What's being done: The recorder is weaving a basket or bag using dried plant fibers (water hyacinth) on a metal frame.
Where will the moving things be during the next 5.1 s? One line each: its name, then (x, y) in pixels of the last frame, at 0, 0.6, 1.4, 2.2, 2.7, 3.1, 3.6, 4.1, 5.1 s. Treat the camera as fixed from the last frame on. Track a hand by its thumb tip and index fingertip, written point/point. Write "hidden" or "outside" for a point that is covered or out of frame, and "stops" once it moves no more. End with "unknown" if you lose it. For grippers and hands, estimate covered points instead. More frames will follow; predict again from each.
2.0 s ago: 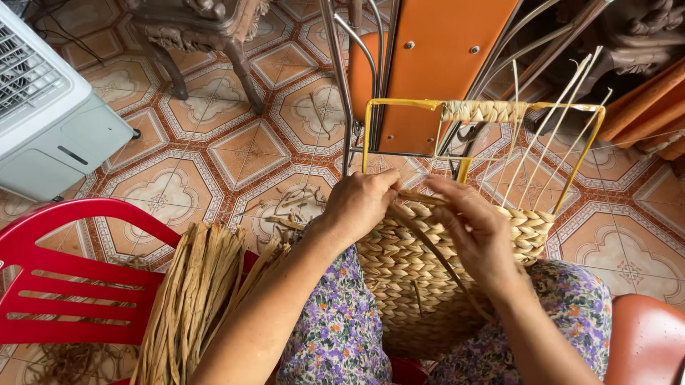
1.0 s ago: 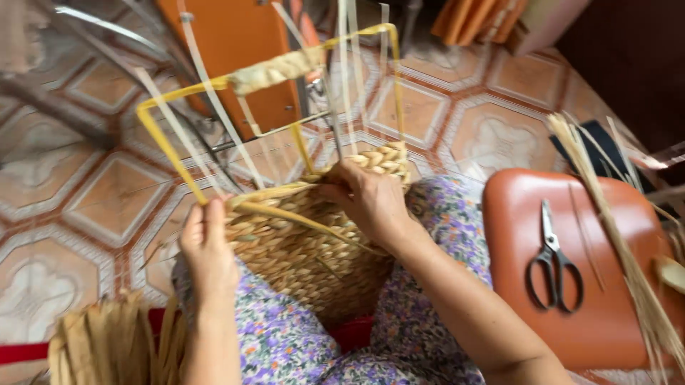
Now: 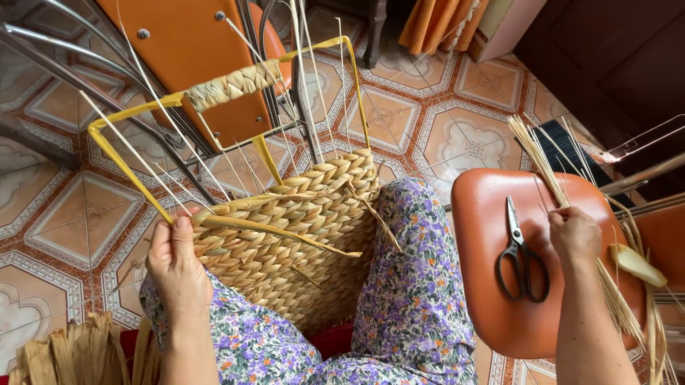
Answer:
woven basket on yellow metal frame: (280, 219) (283, 223) (268, 227) (270, 227) (280, 221) (277, 222) (271, 224) (267, 226) (279, 218)
long thin pale stick: hidden (453, 111) (148, 163) (187, 176) (146, 179) (144, 172) (140, 162) (170, 160) (145, 159)
left hand: (179, 219)/(195, 215) (178, 239)/(160, 231) (188, 231)/(185, 213) (226, 214)/(228, 206) (216, 208)/(213, 203) (230, 203)/(235, 195) (217, 216)/(204, 200) (242, 197)/(235, 203) (235, 194)/(245, 191)
right hand: (553, 214)/(552, 216) (451, 137)/(449, 141) (184, 174)/(181, 172) (243, 198)/(244, 190) (240, 198)/(244, 199) (271, 193)/(281, 180) (275, 215)/(289, 200) (234, 212)/(223, 197) (301, 188)/(307, 176)

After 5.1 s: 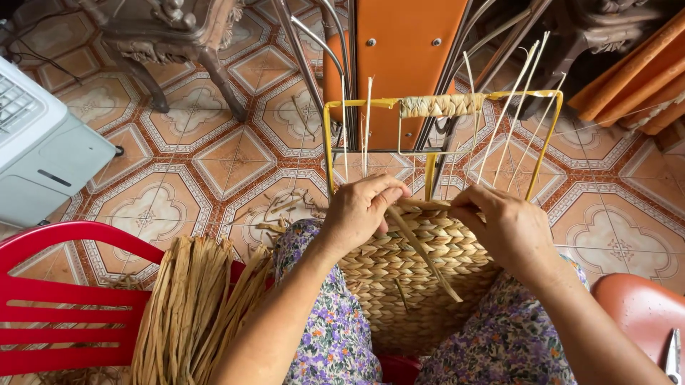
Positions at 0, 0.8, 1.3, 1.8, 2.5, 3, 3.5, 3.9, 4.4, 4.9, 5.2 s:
short thin pale stick: hidden hidden hidden hidden hidden hidden (675, 295) (431, 174) (405, 164) (407, 180) (402, 176)
left hand: (400, 192)/(407, 193) (406, 205)/(401, 199) (408, 194)/(413, 191) (404, 212)/(402, 198) (417, 188)/(416, 183) (417, 189)/(416, 185) (407, 190)/(406, 182) (404, 190)/(403, 182) (404, 192)/(404, 186) (409, 193)/(406, 189) (421, 209)/(417, 209)
right hand: (454, 213)/(463, 204) (432, 203)/(422, 183) (437, 202)/(441, 188) (453, 206)/(467, 201) (493, 313)/(489, 304) outside (669, 289)/(663, 284) (445, 181)/(443, 175) (416, 185)/(414, 174) (462, 217)/(464, 211) (447, 176)/(457, 172)

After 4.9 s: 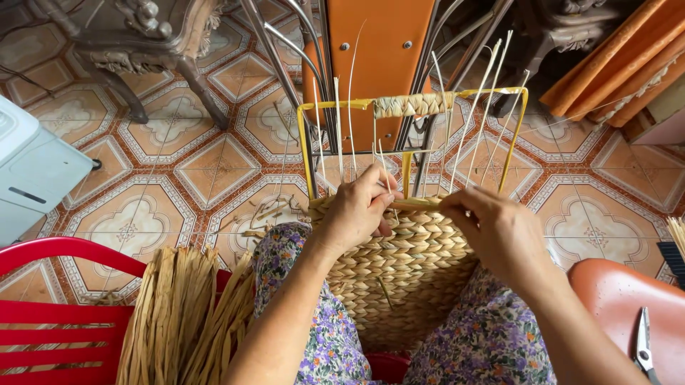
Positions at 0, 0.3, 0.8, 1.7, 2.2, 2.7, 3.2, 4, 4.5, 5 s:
short thin pale stick: (386, 179) (381, 175) (374, 171) (389, 170) stops
left hand: (393, 192)/(389, 188) (406, 206)/(401, 207) (399, 192)/(395, 188) (404, 194)/(405, 198) (414, 212)/(425, 190) (420, 201)/(416, 196) (418, 191)/(413, 190) (404, 244)/(412, 243) outside unknown
right hand: (445, 212)/(447, 207) (428, 173)/(439, 168) (432, 188)/(420, 171) (469, 179)/(459, 182) (474, 222)/(463, 212) (434, 203)/(432, 181) (430, 210)/(427, 205) (450, 199)/(458, 199) (450, 195)/(457, 194) (448, 196)/(457, 193)

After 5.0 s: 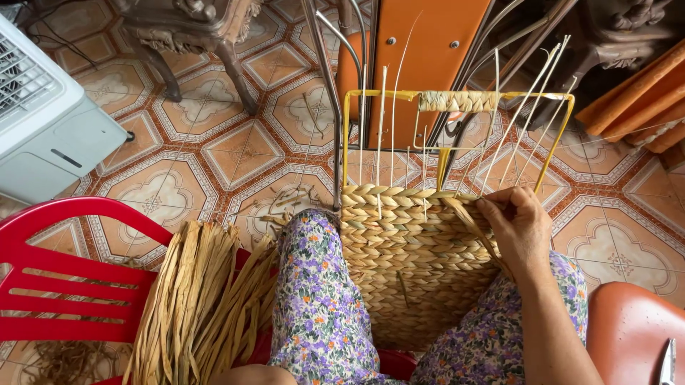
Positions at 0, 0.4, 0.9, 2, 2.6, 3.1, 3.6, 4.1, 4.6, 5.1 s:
woven basket on yellow metal frame: (430, 221) (435, 226) (435, 230) (438, 231) (445, 226) (444, 225) (439, 226) (443, 228) (437, 225) (444, 226)
dried water hyacinth strand: hidden hidden (187, 264) (640, 226) (593, 263) (621, 246) (600, 284) (610, 279) (531, 241) (609, 286)
right hand: (481, 203)/(490, 202) (494, 201)/(494, 199) (494, 200)/(497, 202) (619, 252)/(606, 252) (503, 210)/(507, 200) (469, 209)/(468, 194) (490, 238)/(495, 228) (485, 196)/(484, 190) (515, 209)/(524, 198) (494, 232)/(515, 207)

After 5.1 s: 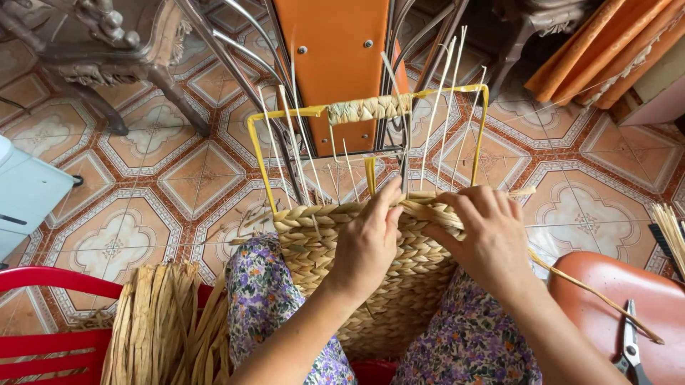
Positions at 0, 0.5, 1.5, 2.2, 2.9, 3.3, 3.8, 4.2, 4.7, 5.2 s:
woven basket on yellow metal frame: (375, 230) (375, 232) (372, 230) (373, 229) (370, 232) (371, 229) (374, 230) (379, 231) (383, 229) (390, 227)
dried water hyacinth strand: (541, 262) (570, 208) (559, 208) (473, 207) hidden hidden hidden hidden hidden hidden
left hand: (401, 208)/(398, 185) (419, 199)/(415, 179) (419, 193)/(422, 194) (414, 207)/(416, 182) (425, 191)/(421, 186) (437, 186)/(441, 185) (419, 211)/(421, 200) (300, 223)/(279, 207) (283, 197)/(300, 194) (284, 199)/(300, 195)
right hand: (434, 225)/(449, 196) (437, 212)/(446, 206) (468, 204)/(452, 192) (454, 234)/(459, 221) (446, 189)/(441, 182) (474, 195)/(481, 181) (488, 199)/(493, 190) (485, 215)/(484, 204) (477, 219)/(480, 215) (481, 212)/(486, 207)

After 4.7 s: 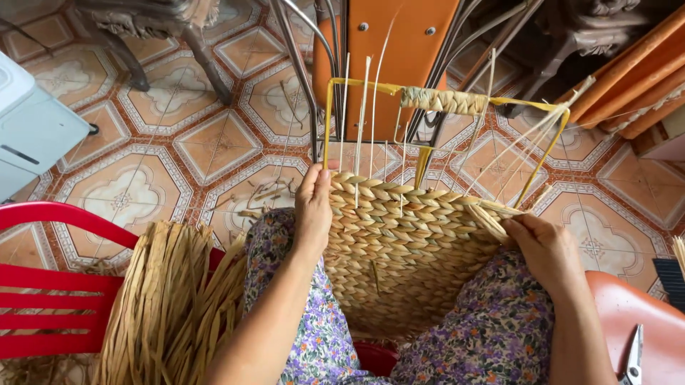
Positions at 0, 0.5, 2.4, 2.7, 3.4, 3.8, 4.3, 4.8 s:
woven basket on yellow metal frame: (412, 219) (420, 219) hidden (410, 220) (404, 216) stops
dried water hyacinth strand: hidden hidden (161, 248) (224, 227) (409, 212) (509, 204) (508, 231) (519, 213)
left hand: (323, 171)/(339, 171) (326, 173)/(341, 172) (161, 256)/(156, 258) (219, 242)/(236, 244) (486, 204)/(486, 186) (488, 204)/(490, 198) (491, 208)/(490, 204) (498, 195)/(500, 193)

